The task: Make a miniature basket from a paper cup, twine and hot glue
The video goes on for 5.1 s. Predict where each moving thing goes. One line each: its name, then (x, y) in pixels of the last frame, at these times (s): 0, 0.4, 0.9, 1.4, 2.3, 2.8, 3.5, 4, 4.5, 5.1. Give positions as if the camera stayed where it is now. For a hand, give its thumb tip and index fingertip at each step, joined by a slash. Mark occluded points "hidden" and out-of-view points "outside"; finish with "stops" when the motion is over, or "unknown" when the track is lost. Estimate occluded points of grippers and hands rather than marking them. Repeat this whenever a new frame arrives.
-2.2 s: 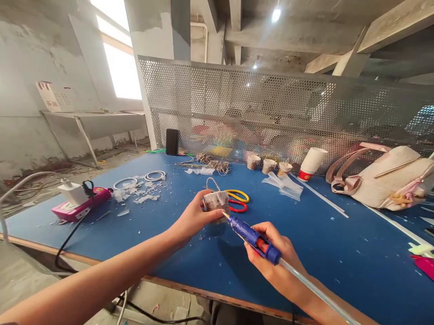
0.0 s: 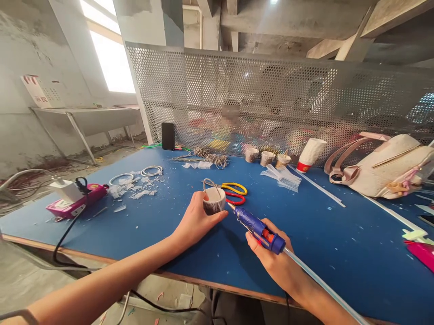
blue hot glue gun: (258, 229) (258, 229) (261, 235) (278, 252) (332, 253) (326, 249) (318, 245) (299, 237) (285, 216) (260, 199)
left hand: (223, 212)/(210, 203) (219, 214)/(213, 199) (217, 219)/(213, 199) (211, 227)/(215, 196) (199, 245)/(209, 243) (210, 253)/(209, 238) (197, 216)/(199, 195) (211, 223)/(217, 200) (209, 214)/(211, 183) (210, 211)/(202, 188)
right hand: (250, 233)/(256, 243) (249, 232)/(256, 242) (251, 238)/(257, 246) (265, 253)/(270, 266) (310, 244)/(309, 261) (307, 243)/(304, 260) (300, 241)/(298, 260) (283, 235)/(285, 257) (269, 217)/(272, 236) (250, 204)/(255, 220)

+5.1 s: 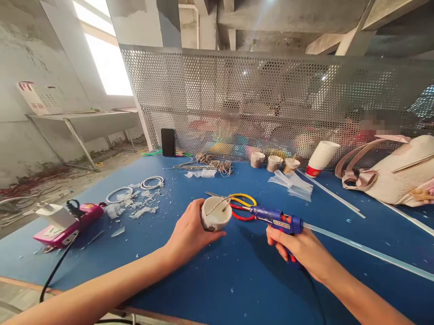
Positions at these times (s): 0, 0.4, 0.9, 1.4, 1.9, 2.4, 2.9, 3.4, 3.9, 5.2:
small paper cup basket with twine handle: (216, 215) (216, 217) (215, 220) (216, 226) (217, 227) (225, 228) (230, 230) (232, 233) (231, 231) (228, 227)
blue hot glue gun: (278, 220) (273, 226) (277, 229) (283, 234) (303, 260) (269, 263) (261, 261) (258, 261) (261, 266) (264, 267)
left hand: (220, 232)/(209, 205) (222, 232)/(212, 208) (218, 237)/(213, 209) (213, 242)/(212, 208) (219, 246)/(217, 206) (228, 243)/(225, 211) (230, 242)/(230, 214) (229, 243)/(233, 219) (228, 242)/(229, 217) (227, 239)/(226, 214)
right hand: (267, 226)/(274, 245) (262, 232)/(268, 250) (266, 233)/(273, 255) (271, 242)/(275, 256) (280, 270)/(279, 277) (257, 271)/(265, 286) (251, 267)/(265, 286) (250, 268)/(262, 285) (256, 272)/(260, 287) (258, 277)/(267, 293)

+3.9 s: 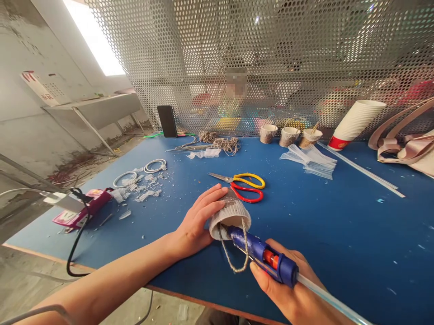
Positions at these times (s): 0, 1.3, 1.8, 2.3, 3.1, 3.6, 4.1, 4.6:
small paper cup basket with twine handle: (230, 218) (227, 214) (230, 218) (227, 212) (223, 204) (220, 208) stops
blue hot glue gun: (263, 255) (267, 257) (264, 252) (268, 249) (281, 238) (276, 233) (271, 230) (270, 230)
left hand: (228, 227)/(226, 204) (227, 224)/(224, 201) (229, 227)/(227, 205) (227, 222)/(224, 198) (223, 221)/(219, 195) (216, 229)/(212, 192) (208, 216)/(223, 208) (220, 215)/(224, 222)
right hand: (257, 262)/(261, 276) (259, 267)/(269, 283) (254, 266)/(262, 277) (253, 262)/(282, 294) (264, 247)/(289, 285) (262, 241)/(286, 278) (259, 240)/(282, 274) (260, 243)/(285, 274)

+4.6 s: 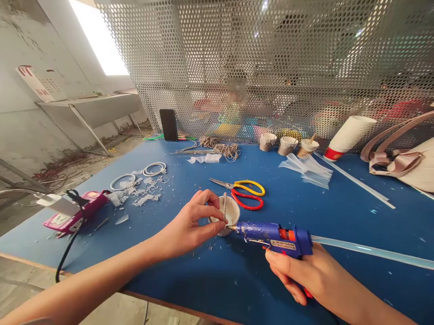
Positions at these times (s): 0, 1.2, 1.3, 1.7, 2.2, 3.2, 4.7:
blue hot glue gun: (274, 238) (258, 216) (257, 217) (256, 216) (257, 217) (263, 217) (279, 205)
left hand: (224, 222)/(227, 229) (213, 232)/(224, 229) (214, 232)/(223, 230) (215, 231)/(221, 230) (214, 231)/(219, 229) (213, 232)/(217, 233) (214, 230)/(216, 233)
right hand: (264, 252)/(289, 284) (254, 231)/(272, 243) (253, 232)/(273, 244) (253, 232)/(274, 245) (253, 231)/(273, 247) (259, 231)/(279, 245) (272, 217)/(294, 238)

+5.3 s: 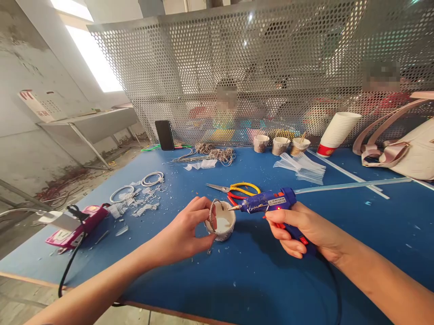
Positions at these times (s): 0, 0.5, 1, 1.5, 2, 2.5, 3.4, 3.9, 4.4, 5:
blue hot glue gun: (269, 202) (270, 201) (269, 202) (267, 201) (257, 208) (257, 214) (251, 216) (246, 215) (247, 209) (249, 204)
left hand: (211, 232)/(213, 235) (212, 231)/(217, 233) (211, 233)/(216, 231) (203, 211)/(208, 204) (219, 202)/(222, 205) stops
right hand: (263, 213)/(281, 229) (264, 213)/(280, 227) (264, 216)/(280, 228) (260, 215)/(276, 229) (250, 219)/(267, 237) (253, 223)/(265, 238) (251, 224)/(254, 237) (249, 226)/(251, 237) (248, 219)/(258, 231) (247, 216)/(255, 227)

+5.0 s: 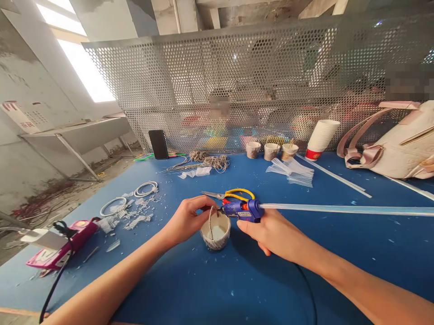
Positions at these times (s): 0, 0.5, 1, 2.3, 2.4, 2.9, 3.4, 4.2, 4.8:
blue hot glue gun: (243, 210) (242, 215) (243, 216) (242, 220) (241, 220) (240, 219) (237, 217) stops
right hand: (242, 222)/(250, 233) (241, 227)/(252, 235) (242, 225)/(253, 237) (245, 230)/(253, 243) unknown

